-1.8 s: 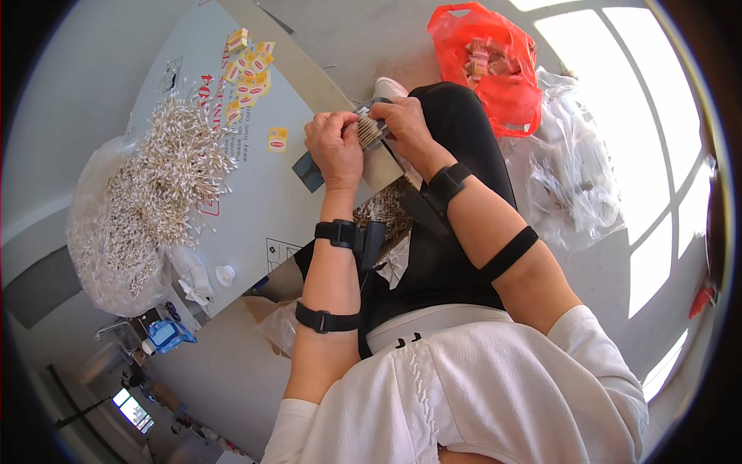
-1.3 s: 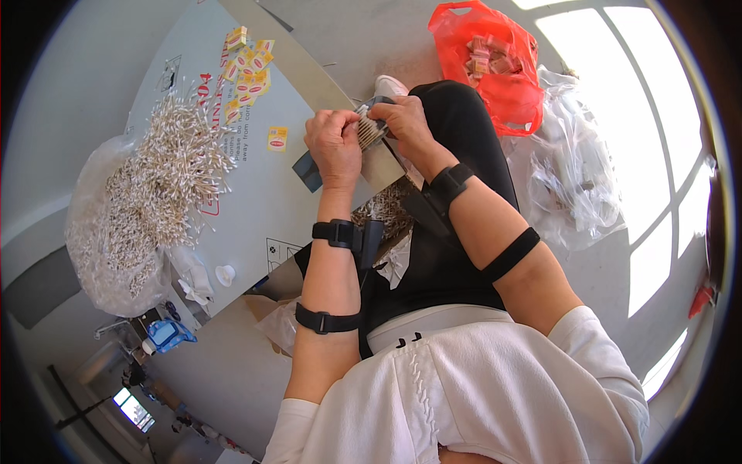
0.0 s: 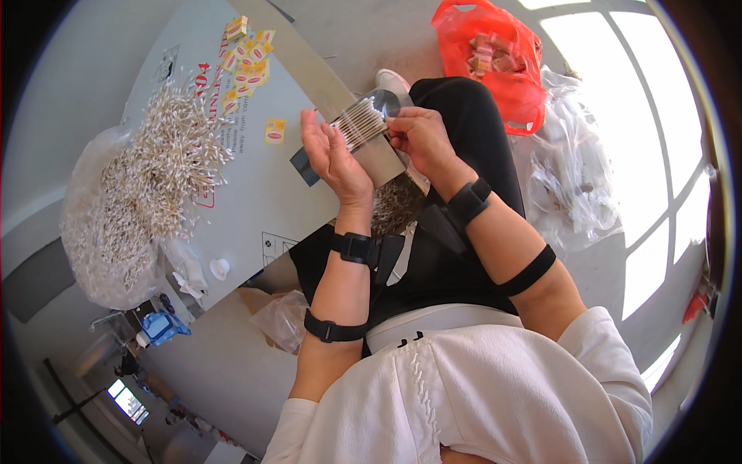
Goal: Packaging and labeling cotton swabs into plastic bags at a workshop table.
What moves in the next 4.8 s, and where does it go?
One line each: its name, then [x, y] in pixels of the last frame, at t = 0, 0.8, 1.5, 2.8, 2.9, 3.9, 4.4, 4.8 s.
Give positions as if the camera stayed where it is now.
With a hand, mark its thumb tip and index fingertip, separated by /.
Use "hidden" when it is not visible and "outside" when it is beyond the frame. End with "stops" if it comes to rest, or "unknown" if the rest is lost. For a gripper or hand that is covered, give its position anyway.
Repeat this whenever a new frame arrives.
yellow paper label: hidden hidden hidden [230, 103] [226, 108] [300, 109] [362, 141] [335, 137]
left hand: [324, 127]/[304, 111] [316, 126]/[297, 111] [372, 132]/[324, 104] [228, 102]/[221, 99] [227, 103]/[219, 102] [295, 118]/[288, 110] [351, 150]/[346, 154] [325, 138]/[321, 145]
right hand: [386, 116]/[391, 125] [373, 85]/[376, 104] [375, 91]/[374, 107] [385, 99]/[388, 114] [384, 101]/[387, 114] [356, 121]/[371, 97] [357, 147]/[360, 148] [383, 94]/[395, 90]

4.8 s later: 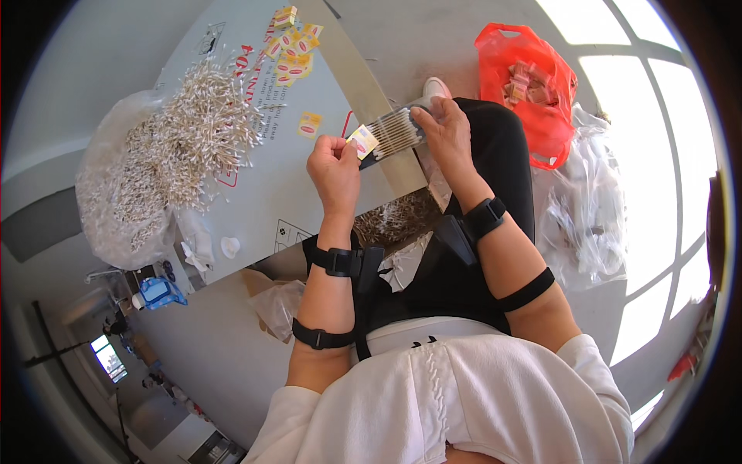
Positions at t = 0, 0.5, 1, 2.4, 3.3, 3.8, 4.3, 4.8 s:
clear plastic bag of cotton swabs: [395, 132] [394, 132] [394, 132] [391, 133] [394, 130] [392, 131] [391, 133] [375, 135]
yellow paper label: [363, 142] [376, 138] [378, 138] [392, 132] stops
left hand: [353, 141]/[348, 147] [367, 136]/[360, 140] [366, 134]/[364, 140] [402, 166]/[356, 136] [403, 174]/[359, 144] [399, 175]/[356, 146] [400, 157]/[352, 130] [308, 175]/[285, 165]
right hand: [416, 107]/[428, 105] [404, 120]/[409, 119] [403, 115]/[406, 116] [402, 105]/[400, 117] [415, 126]/[414, 134] [399, 134]/[403, 143] [404, 100]/[403, 110] [404, 107]/[413, 93]

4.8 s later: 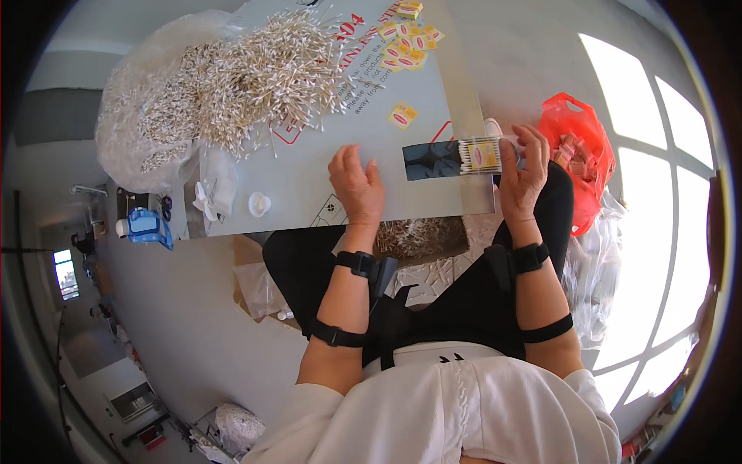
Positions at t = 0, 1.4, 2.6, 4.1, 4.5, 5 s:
small bunch of loose cotton swabs: hidden [360, 124] [397, 148] [394, 148] [389, 152] [387, 149]
single cotton swab: hidden hidden hidden hidden [377, 139] [374, 187]
left hand: [375, 162]/[358, 144] [352, 142]/[348, 143] [384, 163]/[381, 150] [374, 148]/[370, 142] [365, 146]/[359, 144] [362, 189]/[360, 189]
right hand: [501, 139]/[513, 131] [373, 139]/[372, 109] [412, 134]/[405, 131] [410, 138]/[409, 132] [409, 148]/[412, 145] [410, 144]/[411, 142]

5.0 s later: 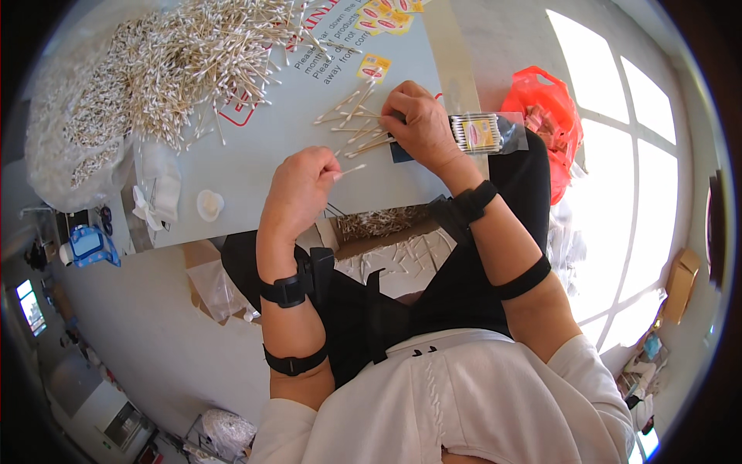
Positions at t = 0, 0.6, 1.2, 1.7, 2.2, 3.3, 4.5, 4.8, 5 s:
small bunch of loose cotton swabs: [359, 124] [362, 122] [362, 125] [373, 129] [377, 125] [367, 127] [370, 115] stops
left hand: [335, 174]/[332, 174] [331, 108]/[329, 106] [335, 84]/[332, 82] [349, 106]/[348, 100] [363, 150]/[357, 113] [338, 194]/[336, 188] [359, 159]/[353, 162] [362, 167]/[363, 159] [362, 166]/[365, 158]
right hand: [387, 118]/[389, 116] [382, 121]/[385, 116] [384, 125]/[388, 122] [382, 74]/[380, 64] [410, 114]/[404, 108] [396, 122]/[406, 121] [394, 155]/[373, 145] [385, 169]/[362, 157] [385, 174]/[362, 160]

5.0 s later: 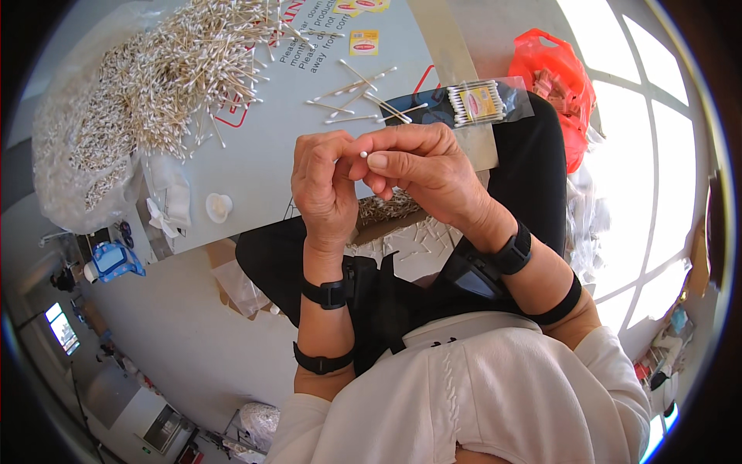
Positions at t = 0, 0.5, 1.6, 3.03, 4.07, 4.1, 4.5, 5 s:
small bunch of loose cotton swabs: [362, 97] [362, 97] [362, 97] [362, 97] [366, 121] [366, 120] [356, 117] [368, 116]
a few cotton swabs: [363, 155] [364, 156] hidden [391, 143] [377, 155] stops
left hand: [356, 151]/[356, 142] [354, 152]/[355, 143] [363, 155]/[366, 141] [362, 149]/[362, 140] [357, 158]/[345, 135] [359, 159]/[347, 136] [335, 140]/[328, 120] [326, 116]/[327, 109]
right hand: [374, 157]/[350, 146] [371, 162]/[350, 150] [379, 160]/[368, 156] [424, 126]/[429, 127] [405, 106]/[406, 101] [405, 105]/[406, 100] [381, 123]/[388, 116] [388, 75]/[389, 66]

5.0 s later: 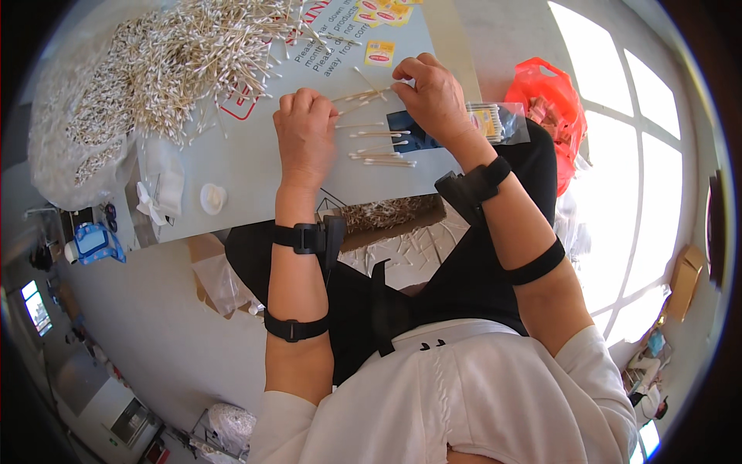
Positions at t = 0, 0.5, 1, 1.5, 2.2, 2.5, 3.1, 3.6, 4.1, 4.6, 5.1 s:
small bunch of loose cotton swabs: [373, 125] [372, 126] [374, 128] [377, 133] [381, 126] [379, 130] [375, 114] [378, 112] [380, 108] [382, 127] [387, 131]
left hand: [331, 120]/[333, 114] [346, 115]/[345, 98] [350, 124]/[351, 113] [350, 119]/[350, 117] [362, 116]/[350, 80] [361, 114]/[355, 88] [377, 129]/[355, 99] [374, 139]/[355, 110] [367, 135]/[346, 109] [342, 124]/[325, 94] [348, 127]/[322, 95]
right hand: [397, 88]/[398, 79] [384, 90]/[391, 89] [388, 82]/[387, 76] [424, 90]/[431, 86] [409, 88]/[409, 86] [405, 85]/[404, 85] [385, 138]/[393, 101] [381, 150]/[387, 108] [380, 152]/[384, 104] [419, 115]/[429, 84] [423, 102]/[422, 79]

